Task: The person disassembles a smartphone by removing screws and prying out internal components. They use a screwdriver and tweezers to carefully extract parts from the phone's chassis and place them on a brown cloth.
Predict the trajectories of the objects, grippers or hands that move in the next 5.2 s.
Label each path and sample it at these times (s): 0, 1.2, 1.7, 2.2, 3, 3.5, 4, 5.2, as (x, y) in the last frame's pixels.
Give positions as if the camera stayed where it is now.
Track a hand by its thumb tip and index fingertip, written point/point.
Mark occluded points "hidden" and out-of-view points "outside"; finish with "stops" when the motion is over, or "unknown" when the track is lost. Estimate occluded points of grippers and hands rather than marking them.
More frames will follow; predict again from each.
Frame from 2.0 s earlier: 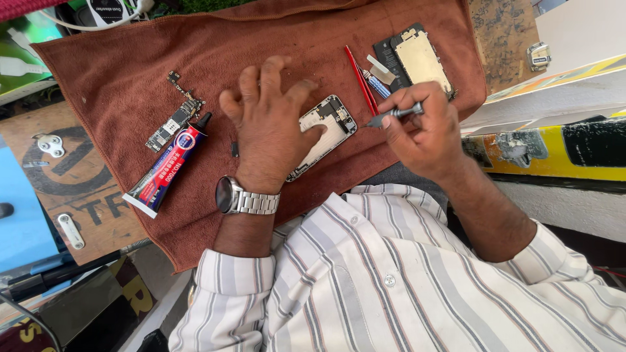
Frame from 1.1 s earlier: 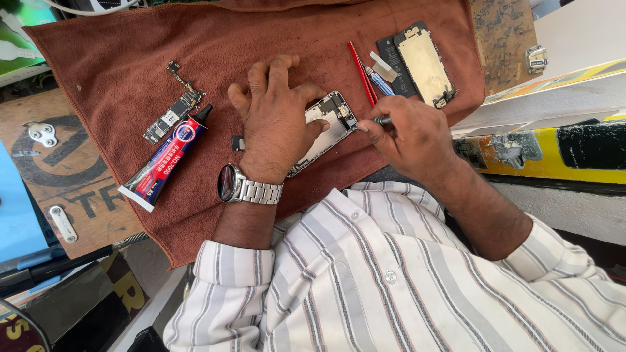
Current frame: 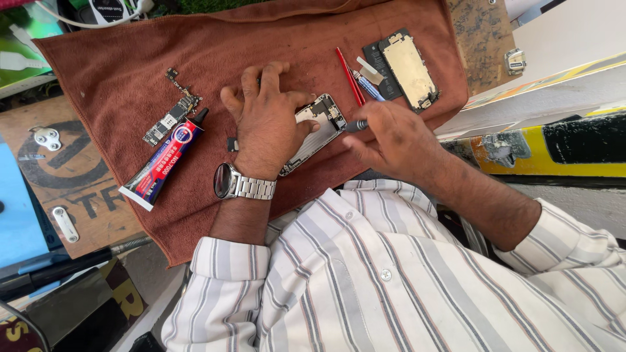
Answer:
gray precision screwdriver: (356, 126) (378, 106) (348, 124) (343, 129) (315, 93) (355, 90) (394, 98) (368, 108)
small black metal bracket: hidden hidden hidden (332, 126) (285, 73) (287, 73) hidden hidden
left hand: (314, 133)/(311, 105) (335, 131)/(332, 119) (265, 73)/(257, 69) (294, 88)/(285, 80) (274, 95)/(266, 81) (278, 95)/(271, 80) (324, 128)/(329, 103) (335, 136)/(332, 92)
right hand: (353, 140)/(362, 119) (384, 106)/(401, 89) (337, 134)/(339, 119) (332, 135)/(337, 125) (282, 68)/(287, 72) (347, 37)/(337, 43) (381, 105)/(405, 72) (354, 121)/(377, 92)

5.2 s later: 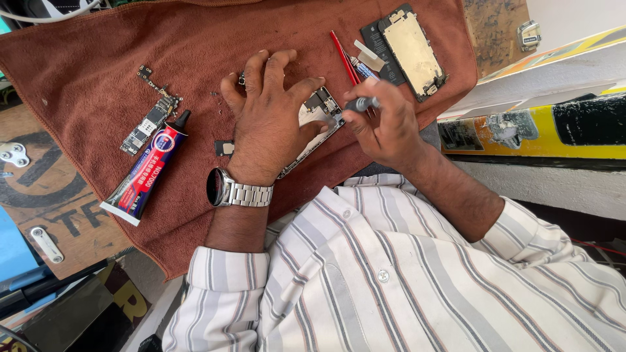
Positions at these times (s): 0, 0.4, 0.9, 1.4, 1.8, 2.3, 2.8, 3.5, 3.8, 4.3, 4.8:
gray precision screwdriver: (360, 105) (358, 105) (359, 104) (380, 91) (377, 90) (380, 86) (402, 94) (341, 106) (335, 108) (373, 84) (360, 81)
left hand: (327, 133)/(320, 86) (324, 135)/(319, 88) (326, 136)/(320, 88) (324, 134)/(319, 86) (329, 121)/(324, 112) (325, 120)/(321, 108) (320, 74)/(316, 72) (319, 61)/(315, 55) (318, 58)/(312, 55) (317, 80)/(319, 71) (331, 125)/(336, 113)
right hand: (345, 118)/(368, 87) (350, 111)/(355, 98) (366, 113)/(365, 91) (403, 104)/(402, 75) (390, 97)/(403, 68) (390, 90)/(405, 65) (393, 91)/(386, 81) (336, 116)/(351, 110) (331, 120)/(347, 107) (365, 98)/(353, 70) (350, 90)/(348, 66)

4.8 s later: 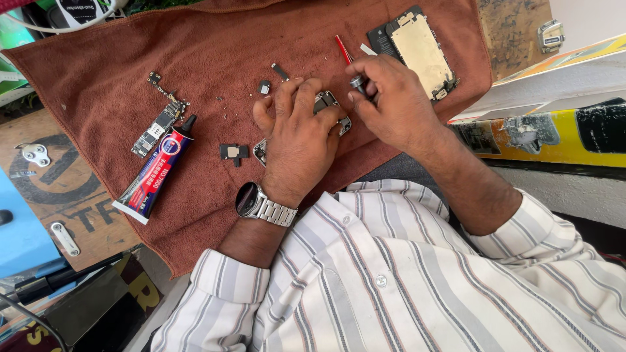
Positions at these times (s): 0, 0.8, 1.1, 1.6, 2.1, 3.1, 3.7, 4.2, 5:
gray precision screwdriver: (360, 86) (333, 109) stops
red tweezers: (345, 53) (345, 53) (340, 62) (336, 67) (366, 69) (331, 132) (350, 116) (330, 46) (322, 49)
tiny dark phone component: hidden hidden hidden hidden hidden (335, 120) (338, 119) (325, 61) (322, 65)
left hand: (334, 129)/(339, 117) (331, 124)/(337, 107) (332, 129)/(313, 92) (318, 134)/(308, 101) (319, 136)/(309, 104) (319, 133)/(308, 104) (319, 134)/(309, 103) stops
right hand: (352, 94)/(350, 71) (354, 68)/(364, 66) (353, 84)/(365, 71) (356, 87)/(369, 80) (394, 67)/(402, 47) (350, 119)/(353, 109) (361, 110)/(372, 95) (343, 42)/(353, 24) (338, 47)/(346, 26)

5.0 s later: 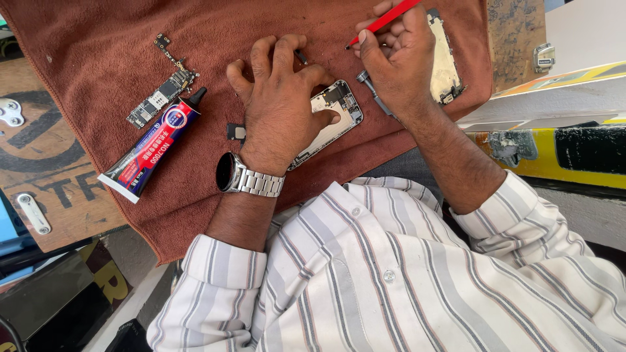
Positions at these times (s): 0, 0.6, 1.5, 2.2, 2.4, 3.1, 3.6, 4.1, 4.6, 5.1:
gray precision screwdriver: (375, 93) (375, 93) (375, 93) (375, 93) (375, 93) (375, 93) (375, 93) (381, 79) (414, 77) (399, 94)
red tweezers: (387, 19) (388, 18) (391, 79) (386, 78) (386, 78) (394, 75) (385, 46) (375, 51) stops
right hand: (366, 31)/(379, 10) (366, 32)/(377, 12) (371, 68)/(386, 69) (366, 64)/(377, 68) (365, 66)/(378, 69) (371, 60)/(383, 61) (385, 61)/(393, 32) (375, 93)/(387, 82) (397, 91)/(456, 48) (380, 106)/(419, 70)

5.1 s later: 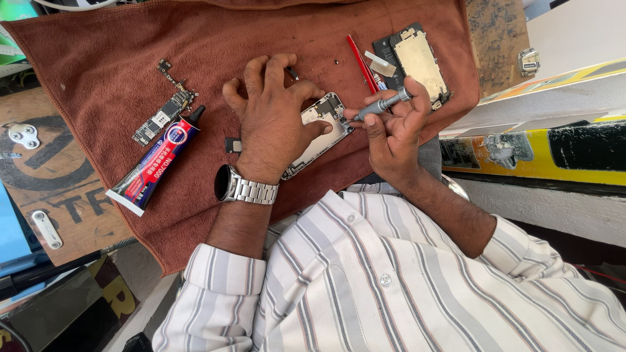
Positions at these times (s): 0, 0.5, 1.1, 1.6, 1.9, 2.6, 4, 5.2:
gray precision screwdriver: (378, 107) (369, 127) (351, 126) (363, 119) (381, 110) (385, 117) (365, 130) (390, 102)
left hand: (329, 134)/(319, 102) (328, 135)/(318, 103) (327, 136)/(315, 103) (328, 136)/(318, 103) (324, 132)/(328, 100) (325, 121)/(325, 116) (323, 122)/(323, 121) (342, 129)/(338, 120)
right hand: (369, 117)/(403, 81) (353, 128)/(371, 117) (375, 135)/(358, 111) (378, 129)/(372, 107) (395, 122)/(401, 99) (386, 115)/(403, 102) (378, 132)/(380, 119) (404, 103)/(409, 81)

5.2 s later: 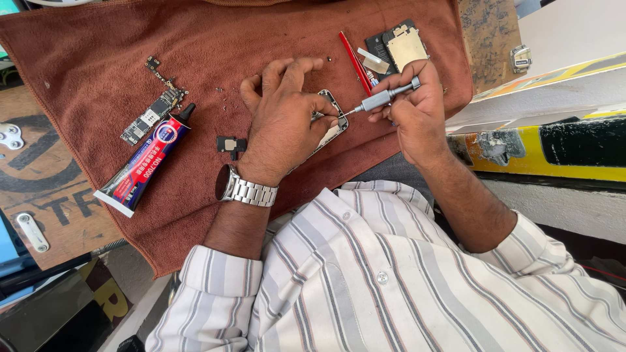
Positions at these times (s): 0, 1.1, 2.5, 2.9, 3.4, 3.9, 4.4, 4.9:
gray precision screwdriver: (381, 99) (363, 97) stops
red tweezers: (356, 65) (356, 65) (356, 65) (350, 46) (400, 101) (395, 116) (381, 159) (395, 112)
left hand: (335, 127)/(331, 118) (323, 121)/(320, 117) (319, 126)/(322, 117) (323, 124)/(323, 116) stops
right hand: (397, 101)/(402, 78) (336, 128)/(351, 122) (349, 83)/(359, 67) (350, 58)/(363, 58) (384, 103)/(402, 91) (367, 121)/(376, 110) (362, 151)/(368, 147) (365, 122)/(368, 119)

